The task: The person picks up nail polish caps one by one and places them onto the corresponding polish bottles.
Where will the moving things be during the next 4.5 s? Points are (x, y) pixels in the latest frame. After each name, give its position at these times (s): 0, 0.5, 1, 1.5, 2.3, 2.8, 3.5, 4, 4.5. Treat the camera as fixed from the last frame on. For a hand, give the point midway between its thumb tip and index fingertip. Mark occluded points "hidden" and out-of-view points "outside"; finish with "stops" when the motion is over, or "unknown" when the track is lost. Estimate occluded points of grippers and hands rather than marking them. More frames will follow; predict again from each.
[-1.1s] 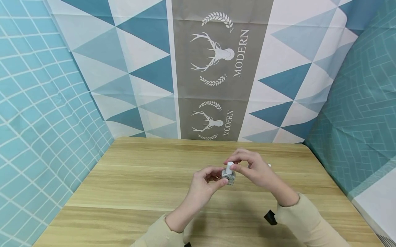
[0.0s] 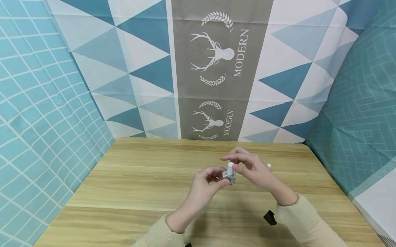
clear nail polish bottle: (229, 178) (229, 178) (228, 177) (227, 176) (226, 175) (234, 171) (244, 171) (246, 173) (245, 176)
white nail polish cap: (230, 167) (230, 167) (229, 166) (229, 165) (228, 166) (237, 161) (247, 163) (248, 165) (247, 168)
left hand: (226, 178) (225, 178) (225, 176) (223, 176) (224, 175) (217, 172) (195, 174) (185, 176) (182, 177)
right hand: (224, 165) (224, 171) (224, 168) (223, 167) (223, 168) (231, 163) (242, 162) (243, 166) (243, 169)

